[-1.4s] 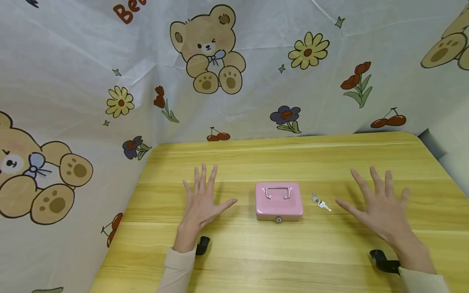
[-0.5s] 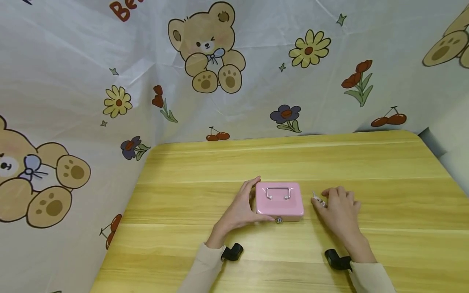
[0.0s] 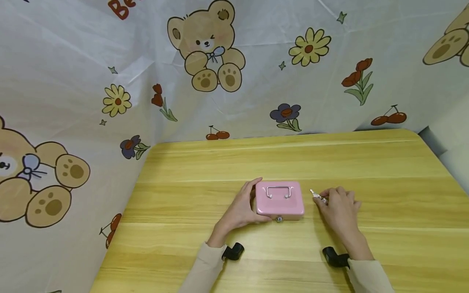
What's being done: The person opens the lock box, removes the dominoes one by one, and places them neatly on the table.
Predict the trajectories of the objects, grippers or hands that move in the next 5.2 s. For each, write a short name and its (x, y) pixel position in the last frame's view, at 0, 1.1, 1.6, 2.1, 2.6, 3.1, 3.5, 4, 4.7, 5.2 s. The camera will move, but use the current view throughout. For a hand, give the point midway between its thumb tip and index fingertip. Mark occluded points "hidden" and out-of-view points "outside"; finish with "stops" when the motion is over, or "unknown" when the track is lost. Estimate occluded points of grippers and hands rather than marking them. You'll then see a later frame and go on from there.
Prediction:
pink lock box: (280, 200) (281, 192) (280, 186) stops
small silver keys: (319, 196) (314, 190) (294, 200) (291, 202) (287, 202) (284, 201) (284, 202) (283, 210) (282, 209) (275, 215)
left hand: (270, 199) (267, 190) (264, 183) (264, 181) (264, 181) (265, 182) (265, 183) (265, 184) stops
right hand: (322, 201) (319, 194) (300, 204) (295, 207) (291, 207) (288, 204) (288, 209) (283, 206) (282, 214) (304, 204)

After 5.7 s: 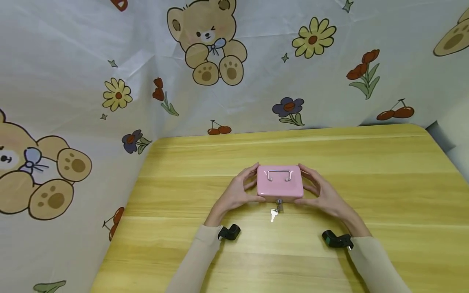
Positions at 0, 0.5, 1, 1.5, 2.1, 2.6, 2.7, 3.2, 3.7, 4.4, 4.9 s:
left hand: (264, 182) (264, 181) (263, 171) (262, 157) (263, 157) (266, 179) stops
right hand: (301, 184) (301, 183) (302, 172) (303, 157) (303, 154) (306, 164) (296, 170) (284, 168) (284, 169) (284, 177) (282, 177)

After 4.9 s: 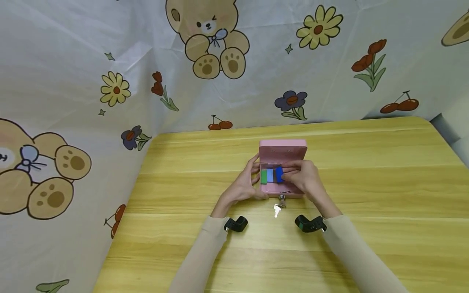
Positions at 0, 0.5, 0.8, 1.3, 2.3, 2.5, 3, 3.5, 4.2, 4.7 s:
dark blue domino: (278, 174) (321, 173) (322, 179) stops
brown domino: (275, 177) (275, 177) (275, 177) (275, 177) (275, 177) (275, 177) (276, 175) (275, 175) (275, 174) (338, 181)
right hand: (285, 172) (327, 170) (330, 177) (330, 178) (284, 173) (285, 171) (283, 172) (282, 174) (282, 174) (343, 180)

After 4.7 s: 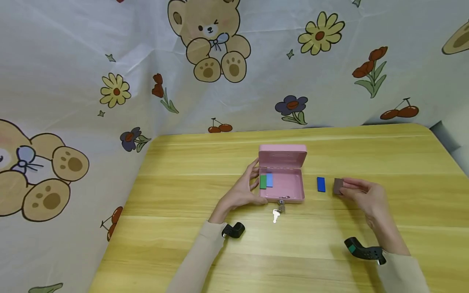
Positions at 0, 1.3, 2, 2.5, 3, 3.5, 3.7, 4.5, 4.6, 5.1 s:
brown domino: (338, 186) (325, 184) stops
light blue domino: (270, 180) (270, 180) (270, 180) (269, 179) (268, 180) (269, 180) (269, 180) (346, 183) (344, 184) (334, 185)
right hand: (343, 185) (334, 177) (280, 177) (277, 175) (275, 178) (274, 179) (275, 179) (350, 182) (351, 183) (343, 183)

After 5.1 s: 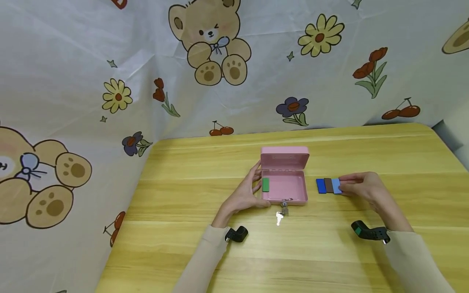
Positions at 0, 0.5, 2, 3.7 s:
right hand: (345, 184) (344, 178) (272, 179) unknown

